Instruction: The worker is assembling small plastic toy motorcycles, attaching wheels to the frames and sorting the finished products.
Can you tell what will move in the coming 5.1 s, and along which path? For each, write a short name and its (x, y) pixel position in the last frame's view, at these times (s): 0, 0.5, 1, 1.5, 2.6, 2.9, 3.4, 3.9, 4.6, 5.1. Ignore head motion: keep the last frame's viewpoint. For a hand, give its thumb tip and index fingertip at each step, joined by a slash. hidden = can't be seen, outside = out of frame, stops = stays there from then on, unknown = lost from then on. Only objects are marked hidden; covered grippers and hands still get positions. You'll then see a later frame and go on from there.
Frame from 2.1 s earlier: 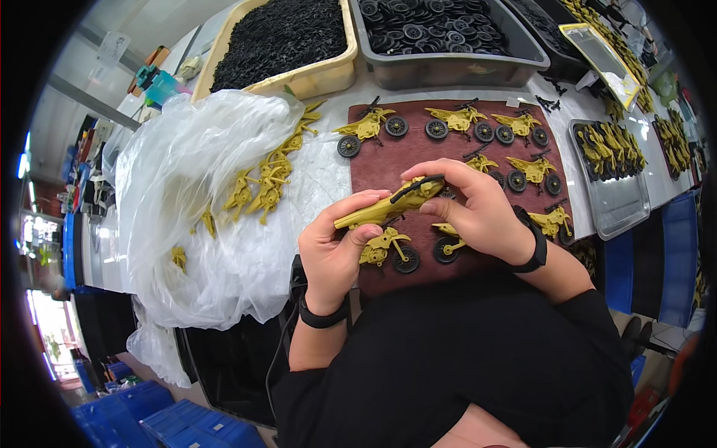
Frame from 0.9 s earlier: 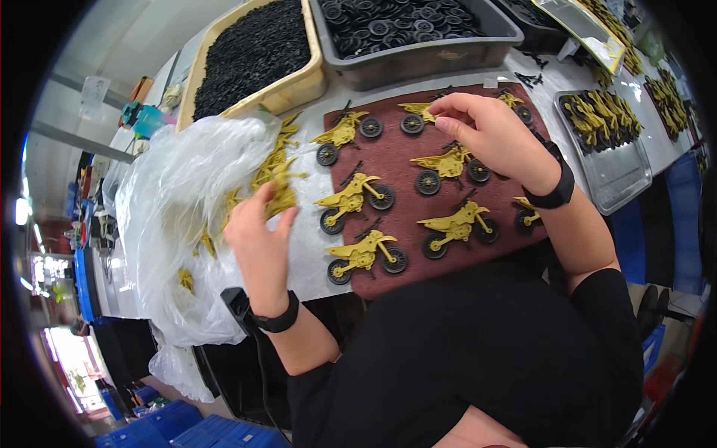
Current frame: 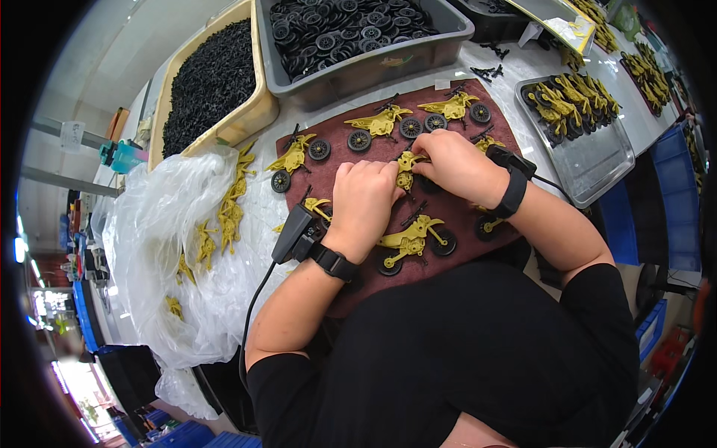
yellow toy motorcycle: (406, 170) (405, 172) (407, 165) (411, 197) (385, 211) (377, 216) (399, 178) (397, 172) stops
left hand: (398, 195)/(395, 169) (397, 196)/(396, 173) (394, 187)/(392, 166) (409, 220)/(395, 193) (380, 245)/(335, 176) (361, 234)/(353, 203) (240, 221)/(220, 209) (212, 255)/(191, 238) (471, 167)/(473, 147) (468, 171)/(470, 151)
right hand: (418, 168)/(420, 155) (418, 170)/(423, 158) (444, 162)/(417, 149) (424, 214)/(413, 179) (418, 209)/(400, 177) (410, 207)/(391, 183) (409, 158)/(415, 138) (427, 138)/(425, 130) (486, 146)/(489, 138) (484, 150)/(490, 139)

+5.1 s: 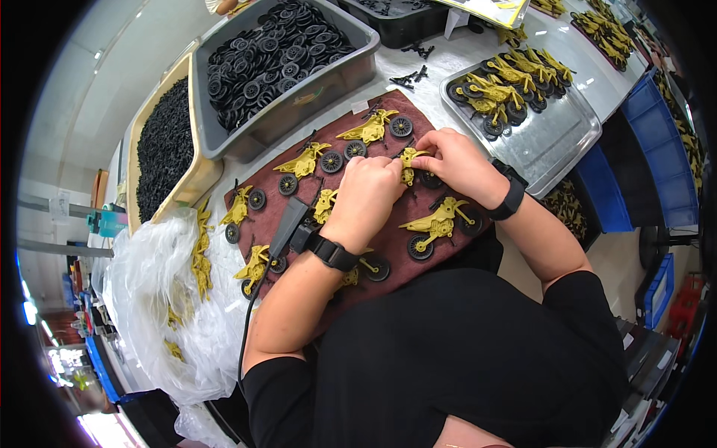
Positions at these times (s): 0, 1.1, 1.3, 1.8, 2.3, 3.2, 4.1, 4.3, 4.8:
yellow toy motorcycle: (410, 166) (407, 187) (402, 205) (397, 214) (374, 211) (370, 230) (384, 190) (347, 211) (347, 211)
left hand: (400, 189)/(399, 168) (398, 214)/(397, 182) (396, 223)/(393, 197) (380, 233)/(382, 210) (377, 243)/(332, 175) (381, 250)/(369, 212) (224, 268)/(218, 265) (214, 283)/(198, 283) (213, 273)/(197, 263)
right hand: (414, 164)/(421, 149) (424, 194)/(417, 165) (419, 215)/(412, 179) (414, 209)/(407, 168) (410, 212)/(395, 177) (394, 195)/(385, 206) (431, 150)/(434, 148) (417, 139)/(429, 125) (284, 176)/(291, 161)

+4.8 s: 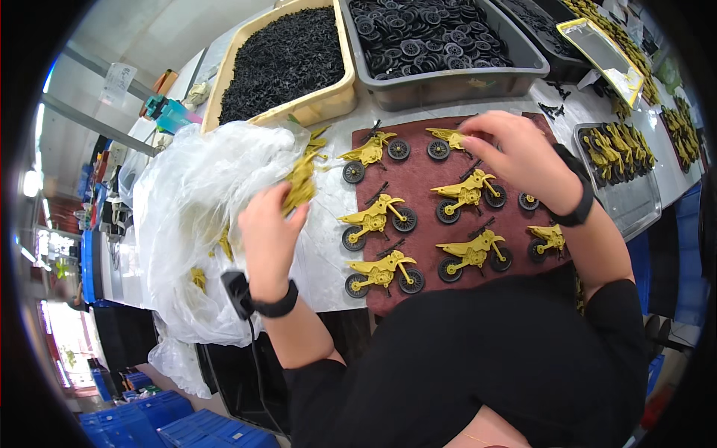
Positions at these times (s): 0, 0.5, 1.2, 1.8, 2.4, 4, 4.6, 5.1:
left hand: (305, 208)/(288, 190) (366, 164)/(358, 147) (360, 166)/(356, 150) (368, 170)/(363, 150) (379, 170)/(371, 153) (329, 168)/(315, 165) (303, 220)/(292, 211) (435, 149)/(436, 123)
right hand: (468, 140)/(472, 131) (402, 145)/(406, 141) (400, 151)/(406, 147) (401, 164)/(374, 144) (392, 160)/(378, 140) (387, 142)/(392, 133) (404, 125)/(407, 108) (450, 131)/(454, 118)

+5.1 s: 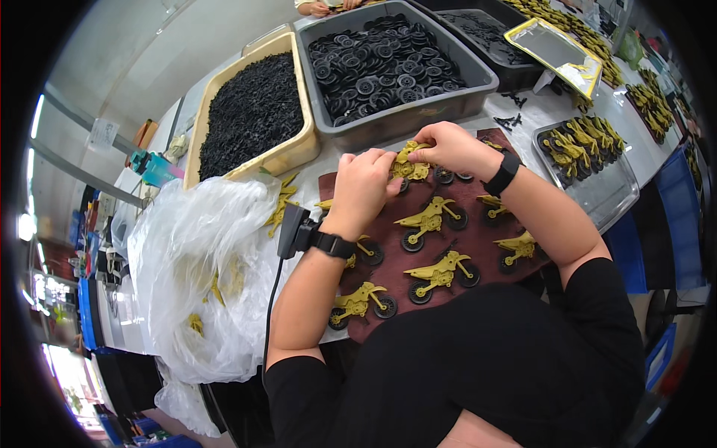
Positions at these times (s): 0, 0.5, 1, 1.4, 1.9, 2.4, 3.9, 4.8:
yellow toy motorcycle: (411, 165) (421, 164) (421, 164) (420, 165) (421, 166) (424, 166) (449, 189) (418, 194)
left hand: (397, 181)/(395, 157) (408, 180)/(406, 165) (409, 180)/(408, 164) (410, 180)/(409, 164) (410, 181)/(411, 166) (408, 178)/(412, 162) (439, 209)/(432, 193) (407, 218)/(384, 169)
right hand: (410, 162)/(414, 149) (422, 164)/(431, 154) (427, 176)/(437, 168) (429, 183)/(432, 175) (423, 166)/(436, 165) (436, 159)/(445, 160) (448, 201)/(440, 178) (446, 195)/(426, 172)

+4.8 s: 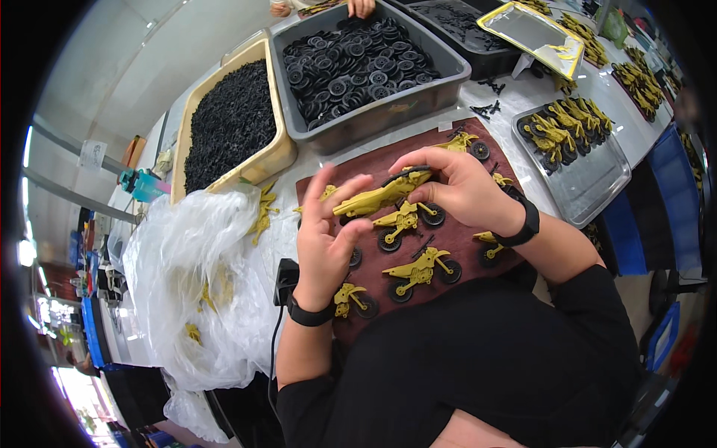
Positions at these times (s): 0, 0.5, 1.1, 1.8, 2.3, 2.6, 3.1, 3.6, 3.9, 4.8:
yellow toy motorcycle: (387, 194) (380, 189) (389, 178) stops
yellow toy motorcycle: (462, 144) (462, 144) (462, 144) (458, 142) (457, 146) (457, 146) (491, 158) (512, 201) (510, 198) (501, 196)
left hand: (372, 220)/(348, 172) (333, 203)/(326, 188) (271, 242)/(258, 230) (444, 155)/(444, 140) (446, 161)/(445, 151) (446, 162)/(444, 153) (468, 183)/(471, 162) (496, 226)/(492, 209) (479, 225)/(491, 198) (484, 209)/(471, 181)
right hand: (415, 192)/(392, 171) (394, 172)/(393, 163) (397, 148)/(395, 136) (456, 137)/(462, 131) (457, 144)/(465, 134) (455, 144)/(464, 134) (493, 167)/(489, 140) (502, 230)/(508, 191) (500, 216)/(507, 176) (507, 210)/(501, 178)

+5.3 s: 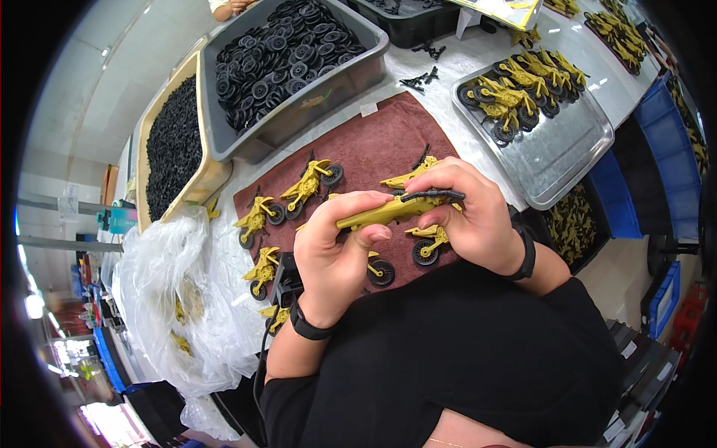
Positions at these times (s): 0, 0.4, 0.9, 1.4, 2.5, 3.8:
yellow toy motorcycle: (412, 176) (412, 176) (418, 191) (450, 183) (604, 114) (595, 115)
yellow toy motorcycle: (394, 209) (429, 142) (414, 176) (445, 170) (598, 108) (589, 103)
yellow toy motorcycle: (432, 239) (432, 239) (456, 219) (439, 193) (592, 117) (576, 122)
left hand: (389, 224)/(378, 199) (383, 178)/(357, 135) (437, 251)/(436, 221) (417, 210)/(419, 165) (475, 202)/(495, 146) (443, 213)/(462, 188)
right hand: (412, 219)/(414, 185) (442, 139)/(438, 117) (419, 186)/(426, 151) (443, 164)/(453, 158) (597, 112)/(602, 109) (584, 121)/(592, 104)

